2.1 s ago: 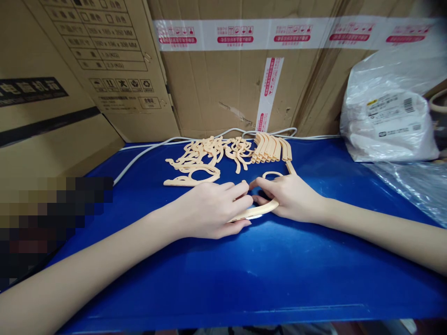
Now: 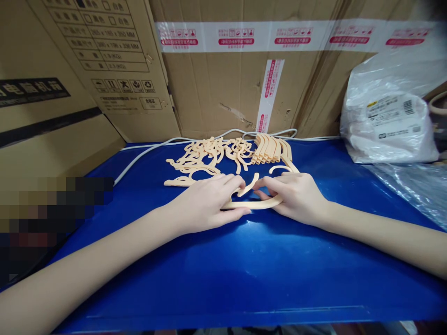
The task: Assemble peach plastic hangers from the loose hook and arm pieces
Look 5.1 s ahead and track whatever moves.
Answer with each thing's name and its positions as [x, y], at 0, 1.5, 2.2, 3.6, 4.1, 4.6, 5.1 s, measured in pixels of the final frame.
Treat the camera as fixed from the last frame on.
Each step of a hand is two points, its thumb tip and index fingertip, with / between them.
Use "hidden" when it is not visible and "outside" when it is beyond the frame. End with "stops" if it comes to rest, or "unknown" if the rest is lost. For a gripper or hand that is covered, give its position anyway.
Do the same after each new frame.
peach plastic folding hanger: [271, 194] [264, 181] [262, 182] [266, 183] [262, 195] [253, 206] [237, 204]
left hand: [246, 212]/[242, 195] [241, 211]/[227, 199] [236, 209]/[224, 198] [232, 192]/[235, 193] [235, 187]/[228, 186] [245, 193]/[228, 189] [233, 187]/[229, 184]
right hand: [260, 191]/[257, 190] [269, 166]/[257, 157] [273, 164]/[260, 158] [271, 167]/[261, 164] [267, 182]/[256, 179] [265, 195]/[253, 192] [267, 188]/[250, 181]

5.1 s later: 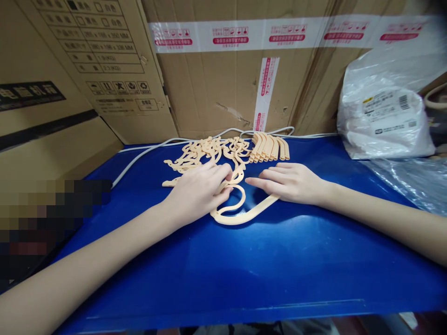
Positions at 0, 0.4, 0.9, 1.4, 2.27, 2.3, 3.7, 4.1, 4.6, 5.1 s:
left hand: [230, 187]/[226, 184] [230, 187]/[228, 186] [230, 187]/[226, 190] [230, 187]/[226, 190] [230, 187]/[224, 190] [230, 187]/[224, 190] [231, 186]/[224, 190] [233, 189]/[233, 185] [239, 199]/[246, 187] [239, 201]/[245, 186]
right hand: [264, 186]/[247, 180] [264, 182]/[250, 176] [263, 183]/[250, 176] [258, 185]/[249, 175] [256, 186]/[241, 172] [256, 185]/[241, 172] [258, 181]/[247, 168] [258, 182]/[245, 175] [258, 179]/[250, 175] [257, 180]/[252, 177]

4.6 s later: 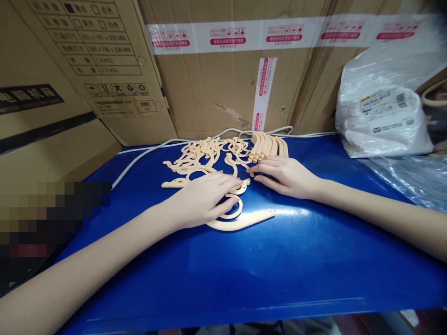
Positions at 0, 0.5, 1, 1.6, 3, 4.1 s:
peach plastic folding hanger: [235, 208] [235, 209] [235, 210] [234, 210] [241, 201] [238, 197]
small curved peach hook piece: [241, 165] [242, 166] [246, 172] [251, 159] [264, 165] [256, 180]
left hand: [238, 199]/[245, 187] [238, 201]/[244, 186] [239, 200]/[242, 193] [248, 197]/[238, 173] [251, 210]/[243, 214] [251, 203]/[239, 208]
right hand: [257, 179]/[249, 175] [256, 180]/[251, 177] [262, 173]/[253, 163] [263, 165]/[262, 166] [268, 170]/[265, 169] [259, 182]/[252, 180]

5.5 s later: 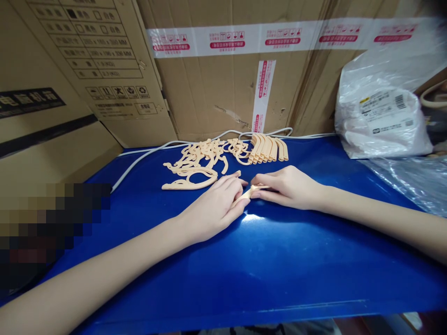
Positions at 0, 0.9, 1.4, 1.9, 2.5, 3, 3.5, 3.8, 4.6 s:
left hand: [249, 200]/[238, 209] [251, 204]/[242, 207] [250, 205]/[255, 203] [250, 203]/[253, 202] [249, 203]/[252, 204] [249, 200]/[252, 198] [249, 200]/[253, 196] [249, 200]/[252, 195] [249, 201]/[251, 202]
right hand: [254, 194]/[254, 190] [253, 195]/[263, 195] [254, 198]/[263, 198] [252, 196]/[270, 195] [251, 196]/[272, 195] [250, 193]/[270, 192] [250, 192]/[272, 191] [250, 191]/[272, 191] [250, 193]/[268, 193]

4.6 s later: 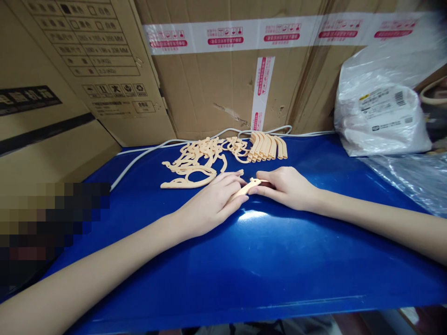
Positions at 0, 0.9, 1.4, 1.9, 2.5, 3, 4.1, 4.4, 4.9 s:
small curved peach hook piece: [261, 181] [259, 182] [259, 184] [258, 184] [259, 184] [259, 183] [261, 185] [262, 186] [263, 190]
right hand: [249, 190]/[267, 191] [250, 190]/[266, 193] [249, 190]/[266, 193] [250, 189]/[266, 193] [249, 188]/[267, 192] [248, 189]/[267, 192] [250, 191]/[269, 196] [251, 192]/[273, 196] [253, 198]/[272, 199]

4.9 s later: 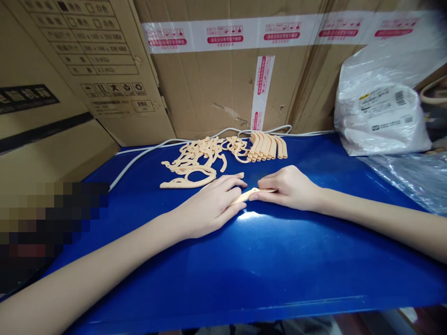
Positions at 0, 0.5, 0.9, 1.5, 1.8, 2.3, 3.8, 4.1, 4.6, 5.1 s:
peach plastic folding hanger: [235, 198] [237, 199] [238, 199] [244, 212] [242, 218] [241, 214] [241, 214] [237, 211] [233, 204] [231, 201]
small curved peach hook piece: [263, 190] [270, 196] [276, 202] [290, 214] [288, 215] [258, 205] [249, 215] hidden hidden hidden
left hand: [245, 205]/[248, 203] [245, 206]/[246, 208] [245, 208]/[247, 210] [238, 204]/[244, 210] [240, 198]/[246, 195] [243, 196]/[247, 192] [241, 199]/[247, 199] [240, 196]/[245, 198] [235, 187]/[242, 194] [229, 191]/[241, 193]
right hand: [253, 198]/[272, 200] [253, 201]/[266, 198] [254, 202]/[266, 199] [279, 228]/[296, 219] [273, 248]/[291, 229] [269, 238]/[267, 216] [258, 234]/[256, 220] [254, 228]/[250, 218] [247, 219]/[247, 209] [255, 200]/[250, 199]

